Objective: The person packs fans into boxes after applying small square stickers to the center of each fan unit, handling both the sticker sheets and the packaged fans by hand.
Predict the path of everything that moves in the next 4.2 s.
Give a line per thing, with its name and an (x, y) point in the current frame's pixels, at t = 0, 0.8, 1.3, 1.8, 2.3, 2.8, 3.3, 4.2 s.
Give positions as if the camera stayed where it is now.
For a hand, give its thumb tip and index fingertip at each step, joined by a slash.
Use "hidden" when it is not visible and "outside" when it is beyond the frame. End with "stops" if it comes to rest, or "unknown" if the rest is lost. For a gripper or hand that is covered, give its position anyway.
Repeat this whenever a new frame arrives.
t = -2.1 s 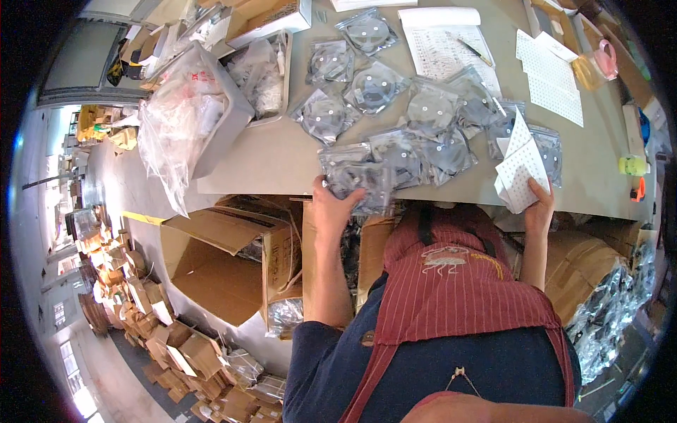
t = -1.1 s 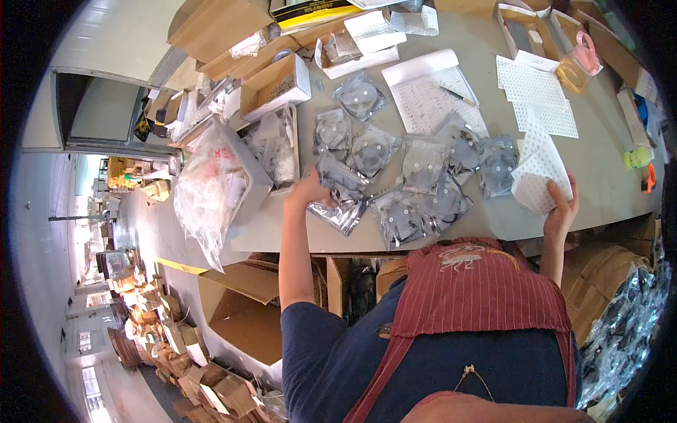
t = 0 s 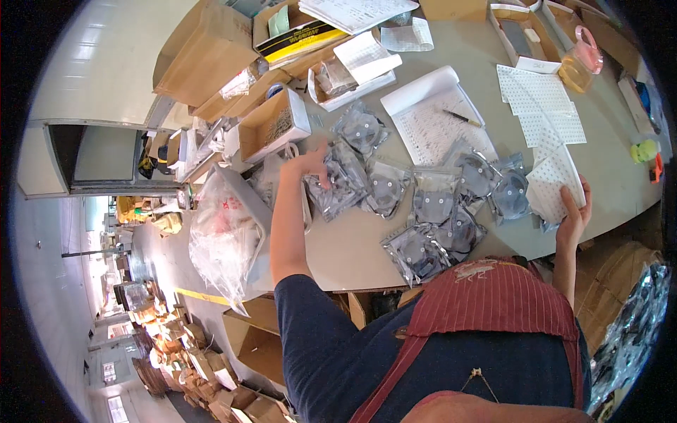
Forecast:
folded white sticker sheets: (554, 182) (550, 174) (560, 178) (553, 176) (539, 151) (549, 175) (510, 186) (564, 201)
stack of bagged fans: (336, 182) (342, 225) (347, 148) (298, 203) (258, 345) (385, 289) (389, 278) hidden
fan in silver bag: (361, 129) (361, 129) (362, 122) (296, 168) hidden hidden hidden hidden
left hand: (323, 186)/(324, 139) (333, 219)/(344, 192) (331, 141)/(337, 129) (282, 213)/(276, 197) (272, 349)/(274, 348) (387, 295)/(387, 289) (395, 279)/(388, 275) (421, 258)/(394, 227)
right hand: (567, 189)/(575, 177) (567, 186)/(575, 175) (573, 189)/(582, 179) (567, 182)/(573, 170) (552, 160)/(557, 142) (558, 185)/(564, 165) (524, 193)/(530, 167) (577, 212)/(586, 195)

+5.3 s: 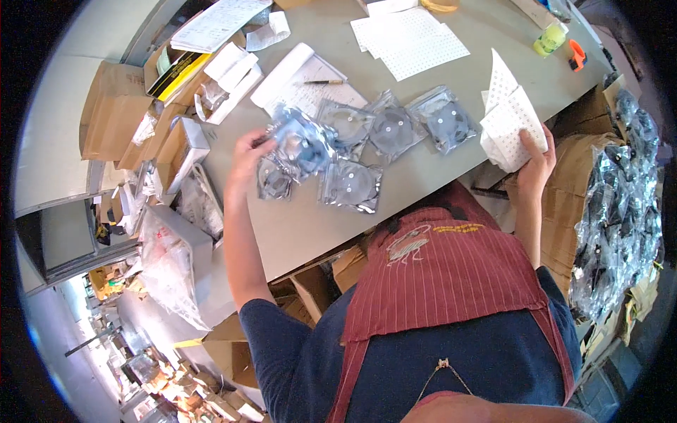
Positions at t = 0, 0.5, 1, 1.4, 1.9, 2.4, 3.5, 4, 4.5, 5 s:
folded white sticker sheets: (511, 122) (505, 113) (472, 103) (497, 126) (432, 117) (386, 113) (495, 97) (505, 87) (508, 92) (516, 94)
fan in silver bag: (274, 180) (274, 180) (274, 180) (286, 197) hidden hidden hidden hidden hidden hidden
fan in silver bag: (301, 143) (281, 167) (281, 169) (288, 186) (310, 239) (333, 235) hidden hidden hidden hidden
fan in silver bag: (351, 185) (351, 185) (351, 185) (351, 185) (351, 185) (351, 185) (365, 179) (344, 144) (375, 132) (399, 149)
left hand: (274, 148)/(273, 140) (271, 193)/(268, 192) (276, 193)/(247, 174) (293, 205)/(271, 163) (319, 250)/(276, 228) (334, 247)/(310, 250) (380, 205)/(328, 170) (331, 144)/(320, 134) (351, 133)/(343, 127) (374, 135)/(376, 119)
right hand: (526, 131)/(533, 121) (519, 123)/(527, 113) (491, 110)/(498, 95) (512, 133)/(521, 120) (451, 118)/(455, 99) (403, 108)/(401, 89) (512, 108)/(520, 96) (524, 100)/(531, 90) (524, 102)/(529, 94) (530, 103)/(536, 97)

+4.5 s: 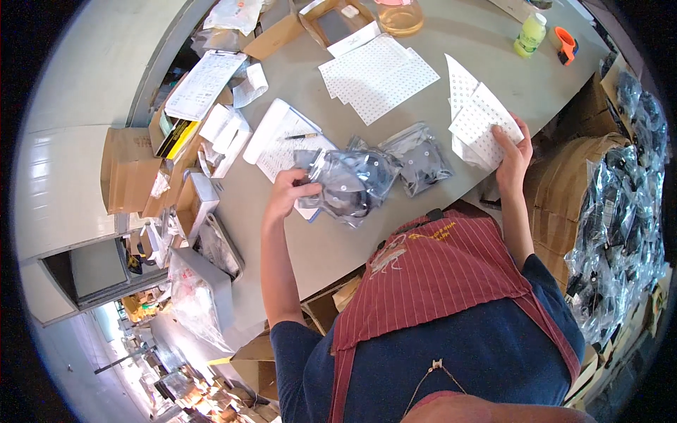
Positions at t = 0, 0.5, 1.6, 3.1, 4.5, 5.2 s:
folded white sticker sheets: (479, 118) (490, 118) (348, 234) (310, 227) (304, 211) (314, 200)
fan in silver bag: (344, 187) (374, 195) (313, 289) hidden hidden hidden
left hand: (324, 190)/(319, 183) (351, 183)/(353, 165) (307, 306)/(303, 301) (296, 204)/(286, 199) (387, 292)/(389, 294) (406, 301)/(402, 291)
right hand: (497, 128)/(506, 115) (505, 126)/(514, 116) (356, 217)/(338, 208) (314, 210)/(304, 200) (306, 205)/(302, 196) (316, 198)/(311, 184)

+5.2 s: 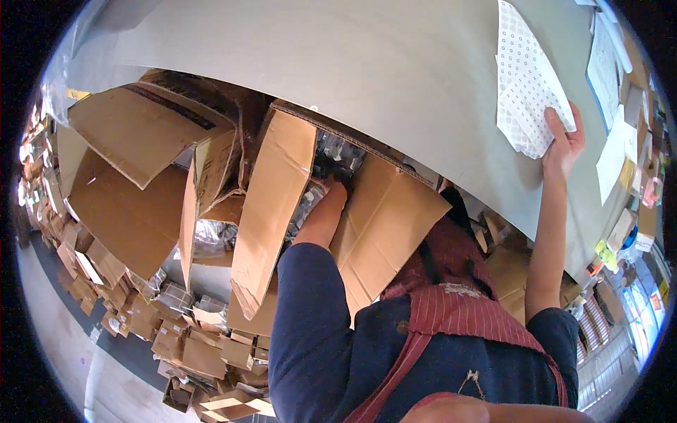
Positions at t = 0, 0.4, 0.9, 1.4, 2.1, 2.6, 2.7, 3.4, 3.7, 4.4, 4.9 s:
folded white sticker sheets: (529, 90) (539, 109) (534, 106) (523, 95) (536, 80) (572, 178) (572, 177) (570, 174) stops
fan in silver bag: hidden hidden hidden hidden (454, 170) (502, 68) (502, 58) (556, 131) (566, 143) stops
right hand: (550, 111)/(559, 98) (557, 115)/(565, 102) (555, 114)/(562, 102) (548, 110)/(553, 98) (555, 105)/(552, 90) (575, 197)/(577, 188) (574, 201)/(576, 191) (574, 195)/(577, 184) (574, 197)/(576, 187) stops

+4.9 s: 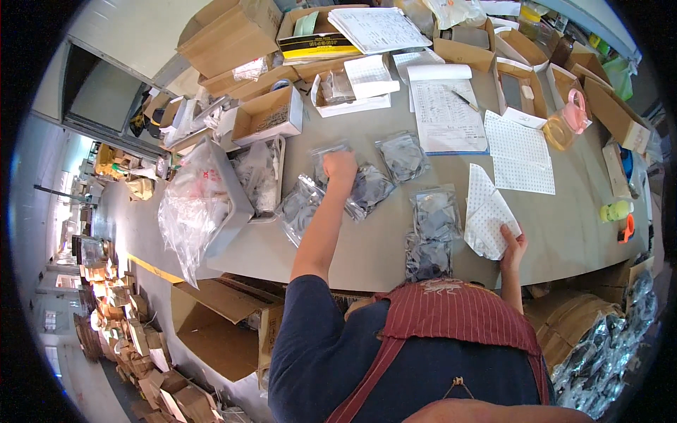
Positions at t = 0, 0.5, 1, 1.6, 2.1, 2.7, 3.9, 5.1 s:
folded white sticker sheets: (489, 216) (488, 216) (488, 215) (486, 216) (487, 215) (488, 218) (520, 193) (500, 215)
fan in silver bag: (427, 259) (427, 259) (427, 259) (427, 259) (427, 259) (386, 261) (375, 237) (375, 237)
fan in silver bag: (300, 209) (300, 209) (300, 209) (315, 238) (353, 266) (334, 253) stops
left hand: (354, 158)/(346, 166) (371, 195)/(359, 178) (352, 203)/(356, 184) (341, 253)/(330, 231) (366, 270)/(371, 268) (380, 276)/(392, 268) (345, 326)/(334, 320) (356, 320)/(342, 306)
right hand: (505, 228)/(508, 219) (503, 227)/(506, 217) (504, 226)/(506, 218) (504, 227)/(505, 218) (504, 226)/(507, 216) (506, 227)/(506, 217) (533, 206)/(527, 199) (517, 224)/(509, 216)

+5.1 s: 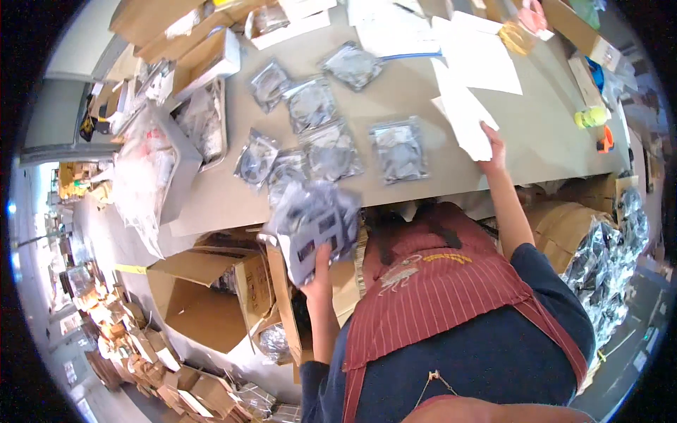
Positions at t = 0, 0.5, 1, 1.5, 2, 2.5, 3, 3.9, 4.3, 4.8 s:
folded white sticker sheets: (465, 116) (514, 142) (514, 143) (517, 144) (531, 146) (510, 138) (502, 156) (462, 122) (447, 140) (449, 108)
fan in silver bag: (312, 224) (568, 153) (511, 118) (461, 89) (446, 79) (446, 79) (446, 79) (446, 79) (446, 79) hidden
fan in silver bag: hidden hidden (419, 146) (419, 146) (419, 146) (419, 146) (391, 141) (416, 147) stops
fan in silver bag: hidden hidden (485, 120) (485, 120) (538, 135) (571, 124) stops
fan in silver bag: hidden hidden (491, 167) (491, 167) (491, 167) (461, 138) (449, 137) hidden hidden hidden
left hand: (325, 247)/(307, 235) (436, 131)/(424, 116) (429, 164)/(447, 147) (417, 124)/(408, 100) (493, 163)/(501, 145) (453, 170)/(465, 148) (409, 177)/(419, 161) (399, 88)/(415, 92) (404, 117)/(410, 121) (408, 133)/(414, 110)
right hand: (485, 124)/(475, 118) (527, 155)/(517, 145) (528, 157)/(519, 146) (532, 159)/(520, 145) (537, 163)/(530, 148) (527, 148)/(514, 132) (520, 149)/(508, 144) (497, 130)/(490, 121) (478, 138)/(472, 106) (489, 116)/(491, 97)

